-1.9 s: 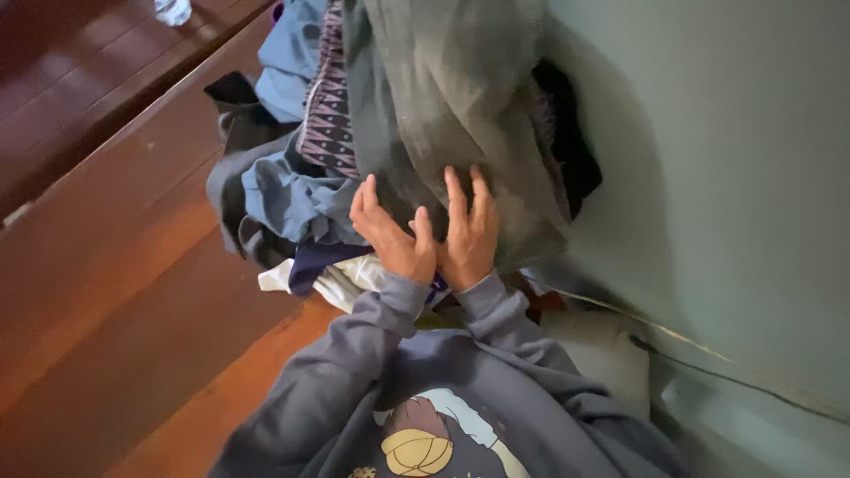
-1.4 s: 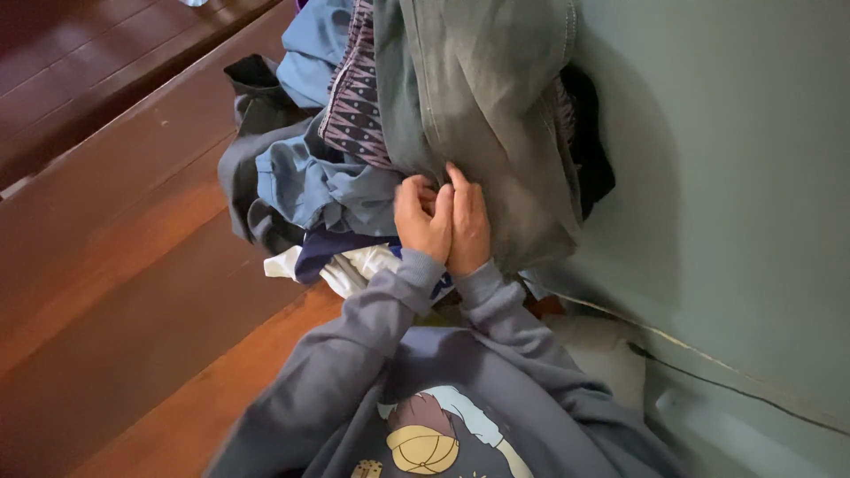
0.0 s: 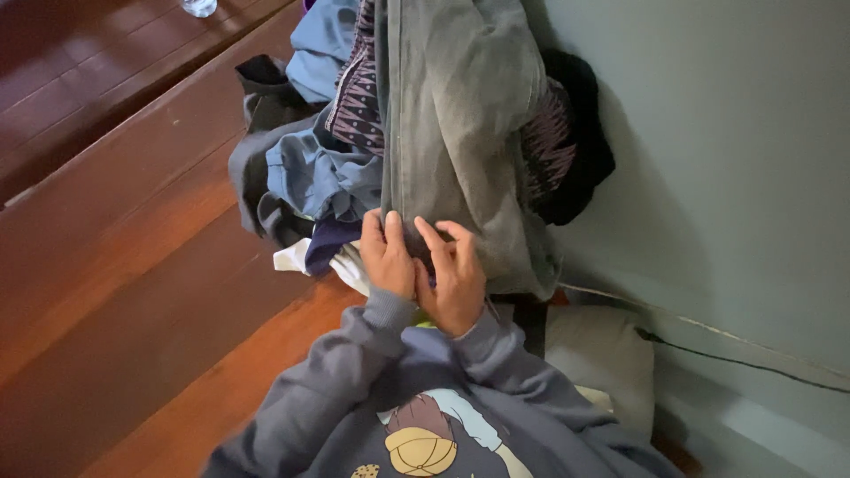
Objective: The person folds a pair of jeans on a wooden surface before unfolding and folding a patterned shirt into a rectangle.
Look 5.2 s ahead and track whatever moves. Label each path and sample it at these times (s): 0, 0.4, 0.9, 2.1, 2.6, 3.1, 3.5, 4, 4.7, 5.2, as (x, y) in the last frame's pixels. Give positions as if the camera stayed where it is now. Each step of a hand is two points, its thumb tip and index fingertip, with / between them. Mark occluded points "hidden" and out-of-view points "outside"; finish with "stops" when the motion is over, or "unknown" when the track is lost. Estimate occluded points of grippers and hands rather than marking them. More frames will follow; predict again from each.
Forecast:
faded grey jeans: (456, 133) (455, 126) (309, 171) (347, 217) (352, 245) (359, 252) (338, 276) (317, 291) (303, 335) (289, 339)
left hand: (392, 214)/(399, 215) (377, 249)/(389, 249) (204, 320)/(211, 297) (349, 315)/(333, 298) (343, 326)/(335, 321) (356, 333)/(332, 358) (336, 334)/(329, 333) (307, 357)/(271, 386) (265, 305)/(263, 303) (251, 324)/(251, 322)
right hand: (417, 261)/(423, 222) (391, 300)/(409, 263) (311, 339)/(321, 309) (411, 283)/(402, 266) (372, 276)/(382, 272) (383, 253)/(374, 224) (335, 256)/(335, 240) (337, 240)/(321, 223) (254, 305)/(221, 305) (254, 295)/(230, 290)

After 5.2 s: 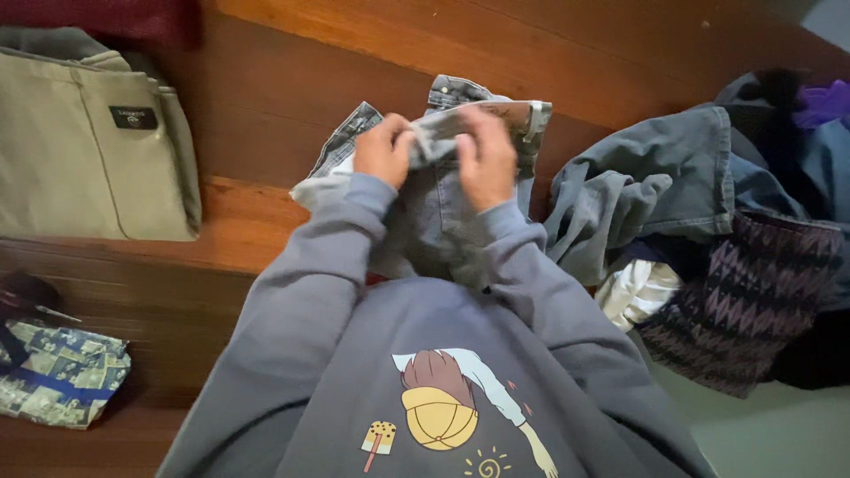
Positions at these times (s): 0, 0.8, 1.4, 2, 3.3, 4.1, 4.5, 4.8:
faded grey jeans: (436, 206) (406, 214) (385, 191) (388, 202) (410, 218) (404, 231) (392, 212) (410, 216)
left hand: (418, 142)/(419, 139) (343, 207)/(350, 210) (311, 193)/(293, 189) (334, 231)/(285, 231) (393, 183)/(391, 177) (400, 170)/(396, 169) (327, 106)/(323, 109) (390, 163)/(387, 152)
right hand: (463, 141)/(464, 112) (441, 204)/(430, 178) (432, 185)/(454, 157) (434, 195)/(442, 168) (431, 196)/(436, 187) (411, 195)/(414, 178) (419, 192)/(422, 185) (409, 173)/(418, 160)

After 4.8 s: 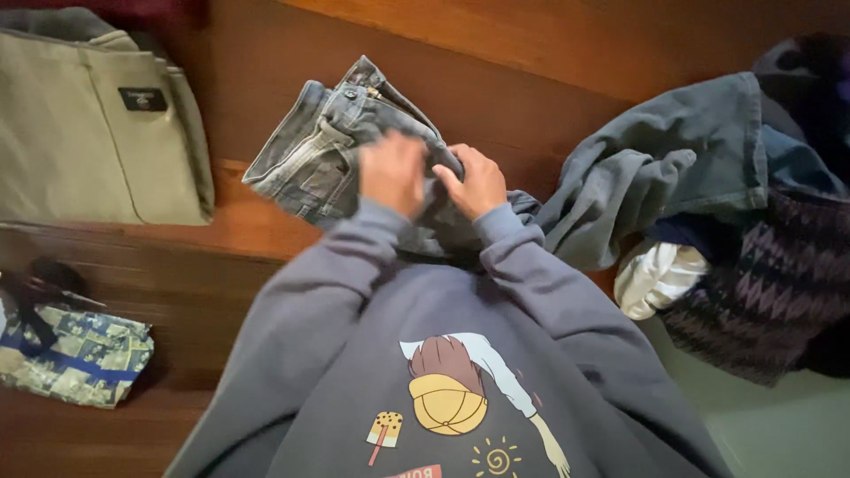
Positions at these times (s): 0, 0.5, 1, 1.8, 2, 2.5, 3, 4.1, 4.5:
faded grey jeans: (438, 212) (351, 129) (356, 147) (365, 136) (367, 140) (365, 109) (337, 103) (307, 95) (306, 99)
left hand: (417, 158)/(414, 147) (340, 170)/(288, 131) (378, 194)/(376, 195) (367, 183)/(360, 181) (370, 183)/(352, 185) (448, 158)/(453, 124) (372, 154)/(380, 125) (383, 147)/(389, 132) (414, 170)/(426, 158)
right hand: (437, 168)/(445, 154) (359, 90)/(371, 43) (366, 145)/(374, 102) (417, 193)/(421, 141) (429, 190)/(420, 171) (472, 169)/(474, 145) (463, 165)/(464, 158) (464, 191)/(479, 177) (426, 179)/(438, 177)

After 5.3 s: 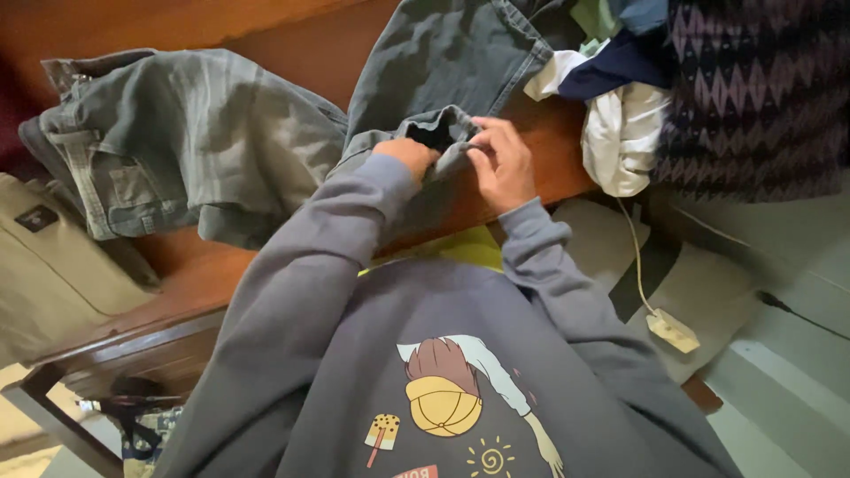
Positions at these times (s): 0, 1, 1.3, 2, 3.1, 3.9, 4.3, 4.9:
faded grey jeans: (292, 146) (241, 132) (254, 144) (279, 176) (295, 174) (316, 152) (297, 141) (265, 146)
left hand: (419, 173)/(431, 161) (456, 147)/(455, 138) (412, 76)/(408, 35) (417, 145)/(404, 126) (430, 183)/(424, 165) (433, 241)/(426, 210) (355, 189)/(352, 186) (313, 114)/(309, 98)
right hand: (472, 150)/(476, 142) (485, 148)/(509, 150) (530, 116)/(548, 102) (412, 68)/(434, 27) (428, 112)/(391, 95) (537, 161)/(532, 146) (361, 125)/(359, 123) (410, 141)/(374, 85)

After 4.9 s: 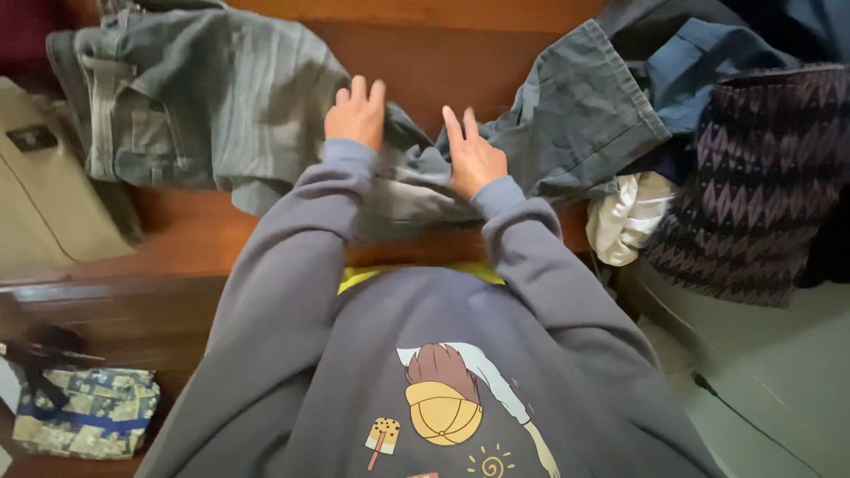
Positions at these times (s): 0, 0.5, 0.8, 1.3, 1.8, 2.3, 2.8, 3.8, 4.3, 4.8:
faded grey jeans: (319, 113) (389, 139) (378, 142) (358, 135) (298, 133) (261, 147) (226, 147) (254, 136) (257, 138) (248, 128)
left hand: (373, 105)/(376, 90) (366, 90)/(373, 75) (351, 99)/(357, 78) (309, 87)/(310, 53) (305, 174)/(287, 137) (256, 199)/(262, 211) (217, 194)/(241, 181) (333, 196)/(339, 208) (347, 180)/(363, 200) (319, 191)/(331, 200)
right hand: (456, 166)/(446, 108) (465, 120)/(463, 108) (439, 136)/(435, 117) (425, 108)/(427, 71) (337, 104)/(331, 70) (218, 98)/(219, 42) (218, 104)/(211, 86) (299, 109)/(292, 95) (288, 124)/(250, 92) (285, 68)/(287, 68)

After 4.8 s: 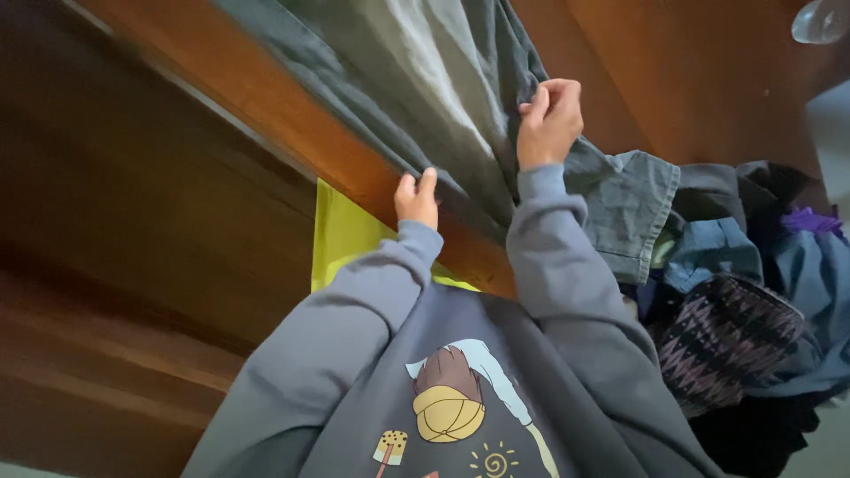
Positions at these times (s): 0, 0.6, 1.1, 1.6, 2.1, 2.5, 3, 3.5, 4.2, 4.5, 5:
faded grey jeans: (425, 73) (432, 82) (420, 82) (413, 93) (416, 82) (430, 103) (463, 154) (477, 164) (468, 164) (464, 147) (478, 167)
left hand: (430, 171)/(430, 183) (432, 172)/(429, 182) (409, 185)/(391, 187) (480, 182)/(478, 175) (469, 216)/(473, 199) (484, 228)/(485, 219) (482, 273)/(499, 262) (457, 257)/(471, 251) (511, 221)/(538, 213) (487, 191)/(504, 181) (498, 227)/(503, 227)
right hand: (543, 88)/(543, 89) (455, 204)/(465, 196) (471, 204)/(472, 205) (508, 152)/(528, 141) (562, 139)/(569, 136) (602, 186)/(607, 186) (522, 295)/(530, 282) (509, 289)/(515, 286) (536, 261)/(550, 241) (556, 254)/(559, 248) (509, 260)/(515, 261)

